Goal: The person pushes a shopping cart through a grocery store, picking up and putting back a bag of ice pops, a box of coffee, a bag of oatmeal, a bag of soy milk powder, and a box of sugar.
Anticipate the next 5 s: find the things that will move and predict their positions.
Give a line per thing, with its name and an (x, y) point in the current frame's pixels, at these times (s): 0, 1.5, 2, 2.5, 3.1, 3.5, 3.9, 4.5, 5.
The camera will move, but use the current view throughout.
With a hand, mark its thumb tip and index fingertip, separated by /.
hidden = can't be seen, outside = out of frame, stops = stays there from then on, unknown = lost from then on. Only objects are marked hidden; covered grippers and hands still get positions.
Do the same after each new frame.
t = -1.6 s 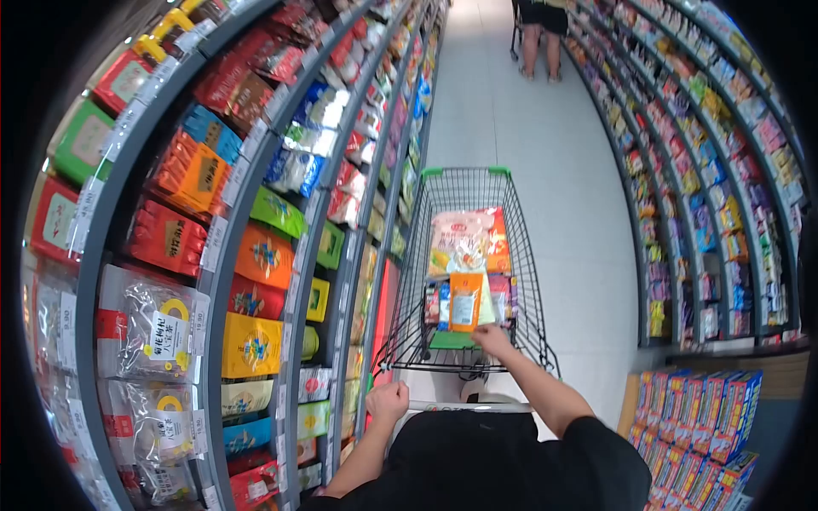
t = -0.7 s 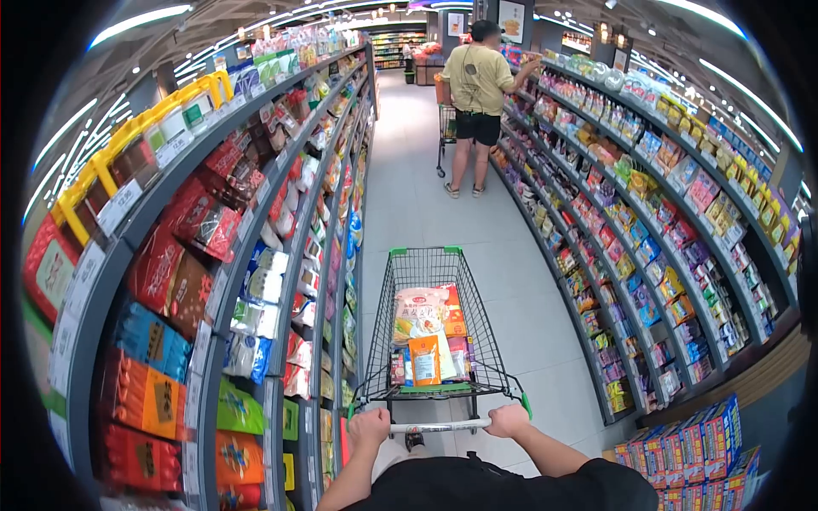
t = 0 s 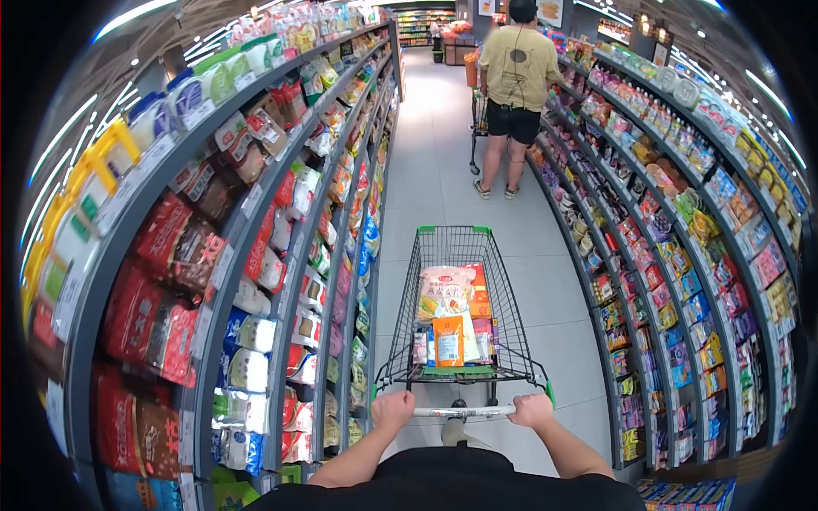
wire shopping cart with green trim: (456, 314) (416, 147) (411, 120) (409, 102) (414, 85) (413, 79) (415, 73) (417, 66) (417, 62)
left hand: (409, 394)/(404, 401) (388, 177)/(385, 185) (393, 149)/(390, 153) (394, 123)/(391, 126) (399, 99)/(396, 102) (400, 91)/(398, 93) (403, 83)/(401, 86) (406, 74)/(404, 76) (408, 69)/(407, 71)
right hand: (509, 411)/(520, 409) (452, 187)/(459, 188) (440, 145)/(446, 148) (434, 120)/(439, 123) (431, 97)/(436, 100) (430, 90)/(434, 92) (430, 83)/(434, 85) (431, 74)/(433, 76) (429, 68)/(432, 70)

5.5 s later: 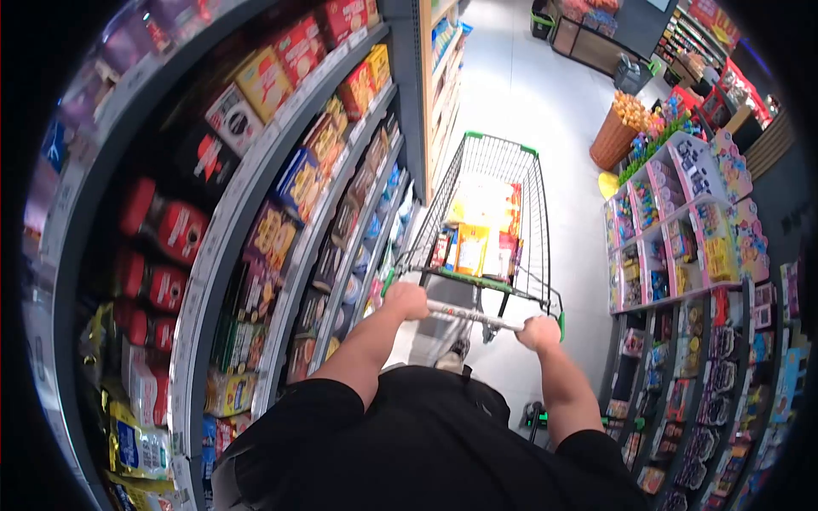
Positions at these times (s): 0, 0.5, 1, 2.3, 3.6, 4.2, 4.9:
wire shopping cart with green trim: (486, 224) (495, 156) (506, 105) (522, 54) stops
orange pouch with white label: (470, 250) (470, 250) (470, 250) (470, 250) (502, 73) stops
left hand: (423, 310)/(416, 305) (445, 217)/(436, 214) (468, 138)/(459, 140) (504, 64)/(498, 67) (505, 57)/(503, 54) stops
right hand: (520, 330)/(529, 333) (530, 234)/(538, 240) (539, 162)/(546, 169) (551, 79)/(556, 84) (511, 74)/(508, 79) (523, 99)/(527, 105) (521, 75)/(523, 80)

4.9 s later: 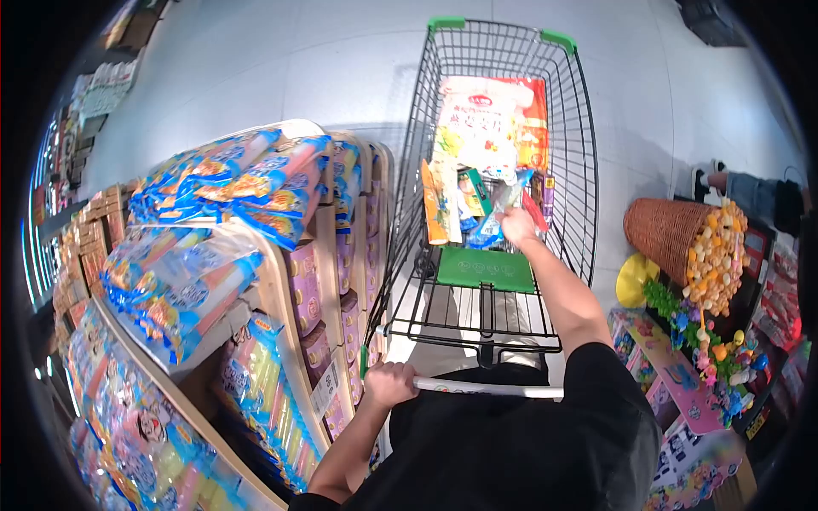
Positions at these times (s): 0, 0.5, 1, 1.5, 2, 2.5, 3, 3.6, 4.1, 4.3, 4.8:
wire shopping cart with green trim: (492, 185) (459, 261) (459, 261) (459, 261) (459, 261) (459, 261) (459, 261) (459, 261) (459, 261) (459, 261) (420, 264)
blue and yellow bag of ice pops: (493, 222) (412, 381) (249, 484) (302, 487) (280, 491) (288, 449) (259, 418) (254, 408) (231, 346) (213, 320) (220, 351)
left hand: (414, 375)/(406, 378) (376, 383)/(403, 352) (268, 510)/(246, 478) (273, 493)/(275, 444) (253, 486)/(246, 464) (269, 465)/(267, 446) (276, 443)/(267, 420) (262, 410)/(231, 407) (254, 360)/(233, 346) (240, 350)/(239, 333) (260, 376)/(246, 362)
right hand: (497, 214)/(504, 216) (451, 375)/(445, 373) outside/(305, 495) (293, 472)/(303, 474) (283, 487)/(293, 489) (304, 459)/(292, 423) (269, 431)/(264, 405) (257, 397)/(229, 384) (233, 339)/(220, 330) (235, 324)/(239, 311) (345, 369)/(347, 356)

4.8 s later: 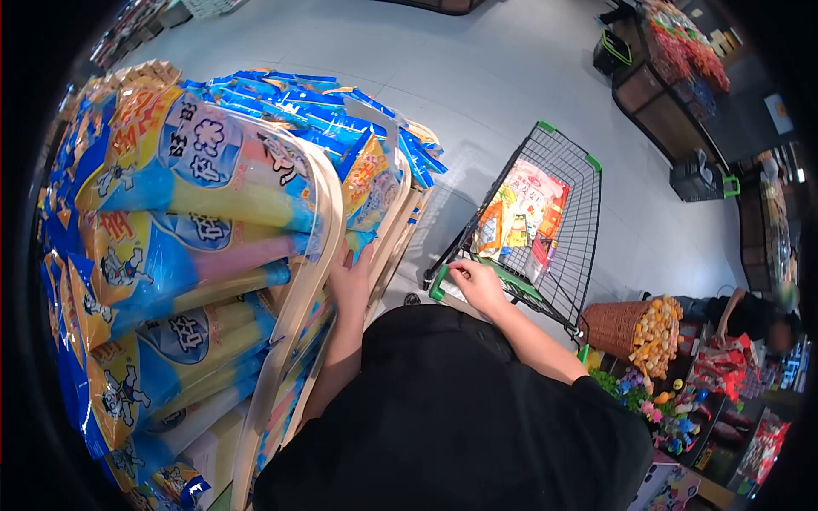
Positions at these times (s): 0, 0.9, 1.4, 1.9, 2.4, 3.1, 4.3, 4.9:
wire shopping cart with green trim: (527, 224) (557, 278) (556, 325) (485, 380) (413, 432) (373, 486) (343, 481) (342, 472)
green latte coffee box: (516, 231) (516, 231) (516, 231) (516, 231) (516, 231) (516, 231) (360, 461) (361, 462)
left hand: (368, 245)/(342, 234) (487, 312)/(471, 312) (478, 348)/(463, 343) (424, 409)/(412, 403) (373, 465)/(367, 460) (326, 510)/(323, 505) outside outside
right hand: (453, 272)/(453, 267) (549, 338)/(548, 352) (561, 374)/(556, 379) (512, 431)/(510, 432) (458, 480)/(460, 480) outside (366, 472)/(375, 467) (363, 465)/(377, 463)

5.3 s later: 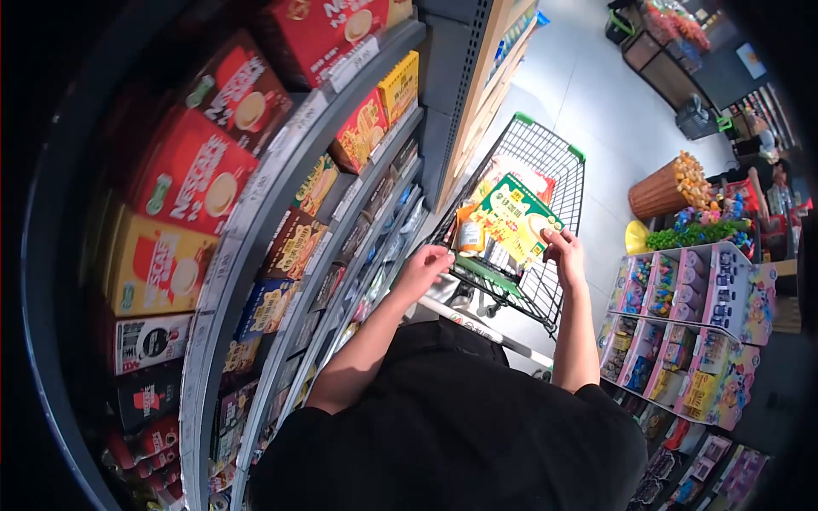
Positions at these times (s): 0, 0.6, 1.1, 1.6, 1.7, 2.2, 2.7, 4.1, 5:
green latte coffee box: (518, 220) (380, 251) (386, 267) (429, 243) (416, 230) (379, 193) (360, 196) (328, 183) (328, 183)
left hand: (449, 255)/(446, 251) (334, 287)/(338, 274) (331, 265)/(356, 246) (416, 280)/(421, 234) (407, 267)/(409, 223) (365, 230)/(369, 190) (349, 232)/(342, 201) (456, 262)/(453, 244) (469, 298)/(465, 301)
right hand: (548, 231)/(546, 233) (412, 257)/(413, 243) (419, 317)/(404, 318) (428, 269)/(465, 196) (427, 257)/(449, 188) (405, 194)/(409, 165) (377, 187)/(378, 161) (514, 262)/(516, 260) (530, 247)/(536, 252)

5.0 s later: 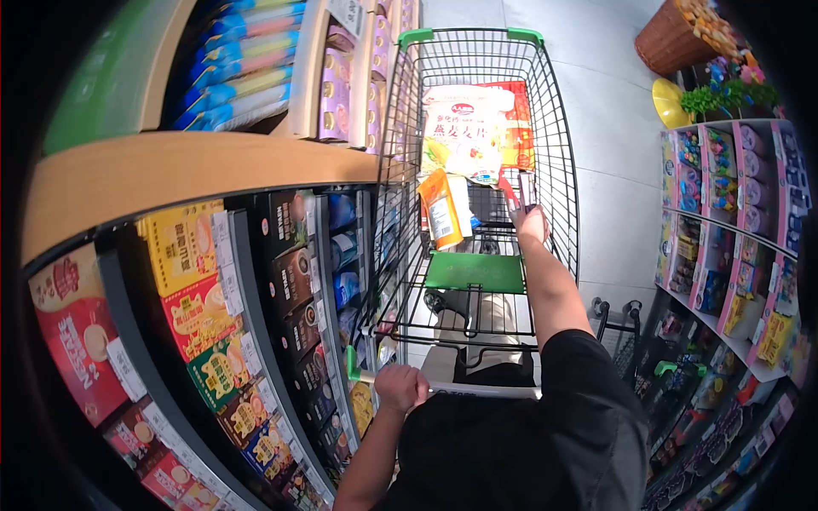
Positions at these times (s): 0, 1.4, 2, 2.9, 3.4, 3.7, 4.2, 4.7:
purple cappuccino coffee box: (527, 194) (299, 479) outside (285, 507) (283, 496) (280, 482) stops
left hand: (420, 374)/(415, 381) (299, 483)/(294, 469) (314, 499)/(304, 493) outside/(284, 509) (296, 501)/(290, 497) (294, 495)/(295, 485) (296, 489)/(290, 476) (315, 476)/(311, 460)
right hand: (518, 211)/(531, 213) (321, 473)/(316, 463) outside (293, 493)/(278, 488) (286, 482)/(276, 480) (288, 467)/(286, 460) (304, 483)/(295, 469) (368, 448)/(363, 432)

